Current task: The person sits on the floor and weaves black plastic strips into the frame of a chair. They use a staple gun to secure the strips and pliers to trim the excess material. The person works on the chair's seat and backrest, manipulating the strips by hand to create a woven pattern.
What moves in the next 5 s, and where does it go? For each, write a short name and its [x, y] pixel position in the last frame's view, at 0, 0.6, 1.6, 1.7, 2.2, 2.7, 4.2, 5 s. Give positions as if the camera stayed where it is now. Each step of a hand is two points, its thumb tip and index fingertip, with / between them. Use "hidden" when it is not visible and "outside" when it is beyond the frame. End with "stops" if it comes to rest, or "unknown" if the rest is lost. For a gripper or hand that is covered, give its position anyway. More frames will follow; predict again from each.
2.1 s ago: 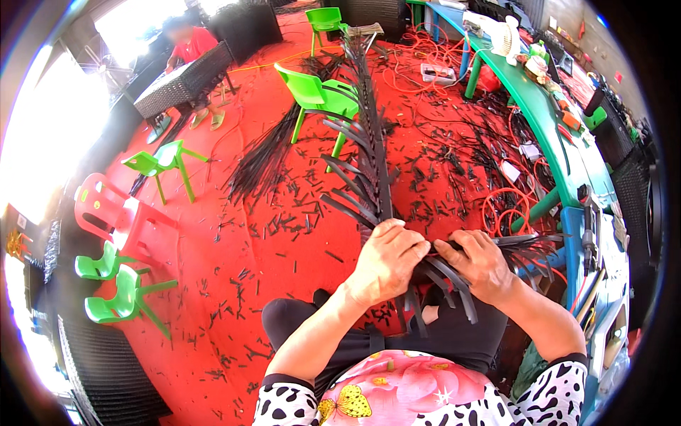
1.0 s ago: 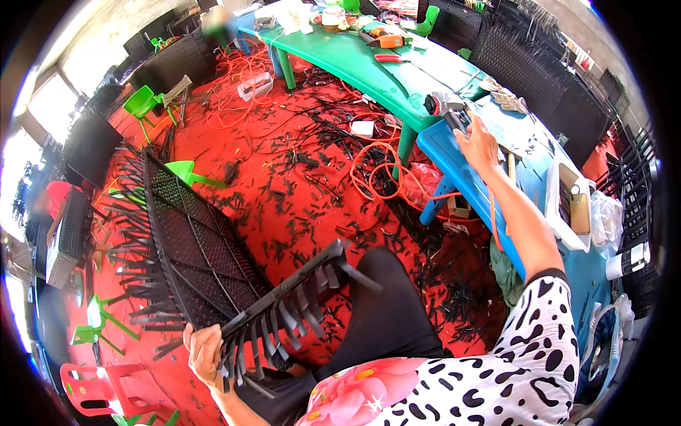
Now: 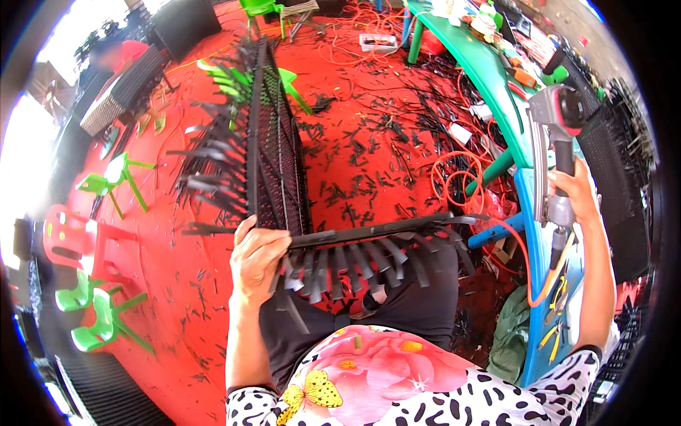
black woven wicker chair frame: [282, 197] [254, 203] [258, 206] [259, 207] [258, 207] [257, 205] [256, 209] [279, 203]
grey and red pneumatic staple gun: [558, 144] [376, 221] [371, 203] [373, 203] [373, 200] [370, 214] [356, 213] [542, 161]
right hand: [551, 175]/[549, 153] [416, 315]/[396, 265] [409, 284]/[395, 249] [409, 283]/[395, 249] [406, 274]/[389, 244] [395, 296]/[397, 251] [389, 267]/[367, 243] [544, 211]/[538, 175]

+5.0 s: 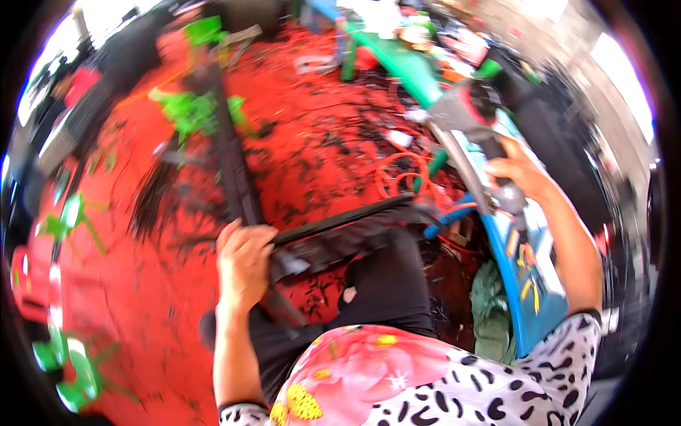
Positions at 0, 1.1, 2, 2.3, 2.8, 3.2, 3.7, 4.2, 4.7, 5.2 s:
black woven wicker chair frame: [253, 208] [285, 192] [271, 229] [249, 216] [252, 221] [249, 222] [232, 238] [229, 240] [231, 240] [235, 242]
grey and red pneumatic staple gun: [477, 133] [493, 162] [493, 170] stops
yellow-handled pliers: [530, 290] hidden [540, 289] [450, 284] [429, 295] [481, 168] [298, 228] [342, 272] [346, 281] [343, 286]
left hand: [265, 246]/[270, 236] [236, 252]/[230, 237] [279, 282]/[287, 264] [309, 254]/[309, 239] [317, 260]/[320, 247] [303, 259]/[306, 250] [291, 269]/[291, 259] [292, 260]/[295, 249] [288, 258]/[291, 250] [283, 272]/[282, 269]
right hand: [487, 171]/[476, 146] [495, 191]/[504, 182] [531, 293]/[537, 277] [476, 295]/[445, 268] [450, 303]/[411, 290] [472, 221]/[455, 137] [294, 238]/[299, 246] [347, 303]/[348, 267] [356, 314]/[358, 285] [355, 317]/[358, 285]

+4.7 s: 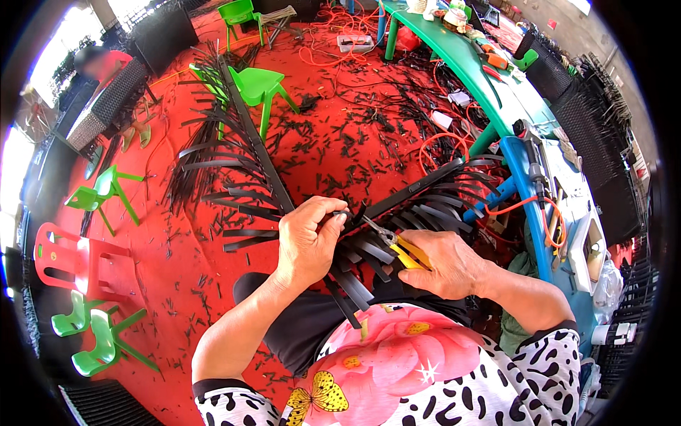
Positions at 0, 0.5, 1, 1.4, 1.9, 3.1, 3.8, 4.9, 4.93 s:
black woven wicker chair frame: [281, 194] [285, 196] [285, 197] [281, 199] [286, 193] [323, 173] [350, 191] [324, 221] [323, 221]
yellow-handled pliers: [396, 243] [391, 248] [384, 248] [379, 247] [399, 242] [510, 238] [564, 249] [569, 260] [569, 260]
left hand: [339, 215]/[343, 208] [332, 230]/[333, 226] [329, 238]/[327, 235] [332, 241]/[330, 236] [333, 239]/[333, 231] [356, 218]/[353, 222] [353, 208]/[345, 219] [324, 267]/[322, 230] [323, 261]/[322, 227]
right hand: [404, 278]/[406, 249] [401, 282]/[406, 249] [394, 280]/[401, 242] [391, 274]/[402, 241] [401, 285]/[404, 235] [498, 259]/[506, 228] [557, 256]/[571, 254] [435, 180]/[434, 162] [436, 179]/[434, 163]

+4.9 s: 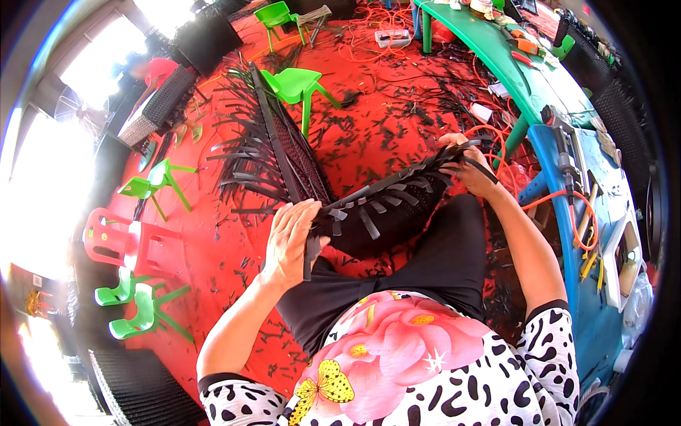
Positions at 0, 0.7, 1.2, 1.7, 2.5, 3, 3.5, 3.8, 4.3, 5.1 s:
black woven wicker chair frame: [325, 202] [338, 200] [334, 200] [350, 181] [360, 165] [358, 161] [364, 159] [365, 158] [369, 163] [374, 167]
left hand: [321, 237]/[317, 206] [313, 226]/[301, 205] [255, 203]/[250, 192] [272, 147]/[261, 150] [259, 136]/[236, 148] [256, 138]/[232, 148] [259, 138]/[236, 147] [255, 138]/[235, 147] [255, 137]/[243, 135] [251, 198]/[225, 178]
right hand: [442, 165]/[443, 151] [416, 176]/[426, 146] [392, 161]/[419, 129] [411, 122]/[437, 106] [433, 92]/[436, 72] [428, 70]/[456, 80] [435, 71]/[443, 76] [434, 68]/[447, 76] [439, 107]/[434, 85] [437, 105]/[439, 84]

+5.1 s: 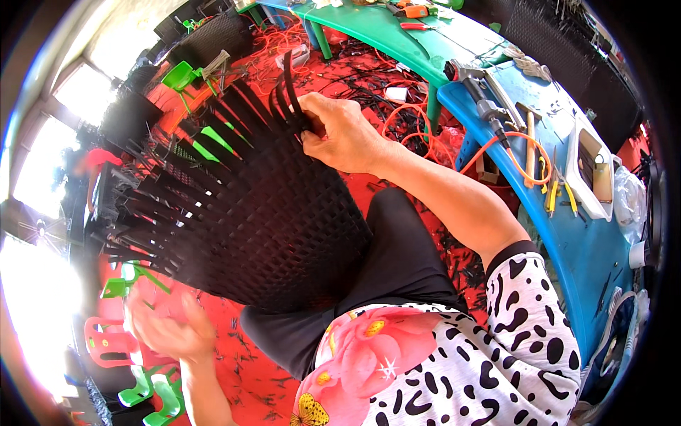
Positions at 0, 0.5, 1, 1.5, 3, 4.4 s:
black woven wicker chair frame: [268, 218] [290, 222] [297, 223] [294, 221] [249, 224] [250, 219]
left hand: [178, 287]/[151, 281] [291, 136]/[290, 123] [289, 152]/[295, 149] [284, 116]/[287, 120] [283, 313]/[282, 308] [269, 323]/[269, 319]
right hand: [306, 132]/[299, 111] [302, 136]/[299, 117] [304, 138]/[290, 112] [297, 149]/[289, 113] [281, 116]/[280, 115] [289, 126]/[292, 112]

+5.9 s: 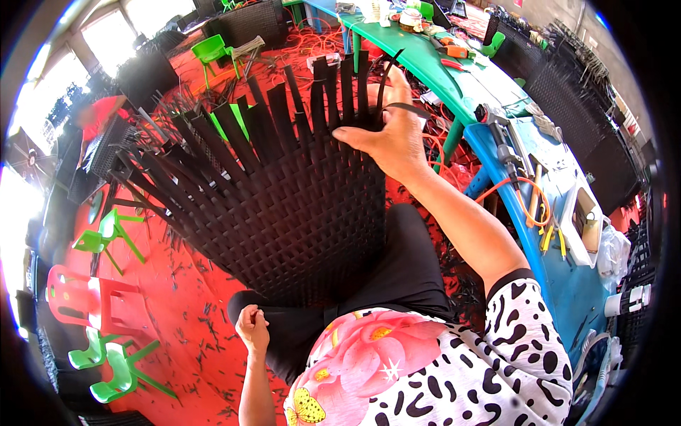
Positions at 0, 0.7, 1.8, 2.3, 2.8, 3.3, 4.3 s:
black woven wicker chair frame: [287, 208] [286, 212] [270, 215] [260, 216] [252, 222] [249, 227] [241, 241]
right hand: [342, 131]/[391, 68] [340, 194]/[331, 169] [310, 212]/[298, 188] [298, 220]/[283, 197] [285, 225]/[267, 203] [276, 230]/[257, 209] [260, 242]/[235, 224]

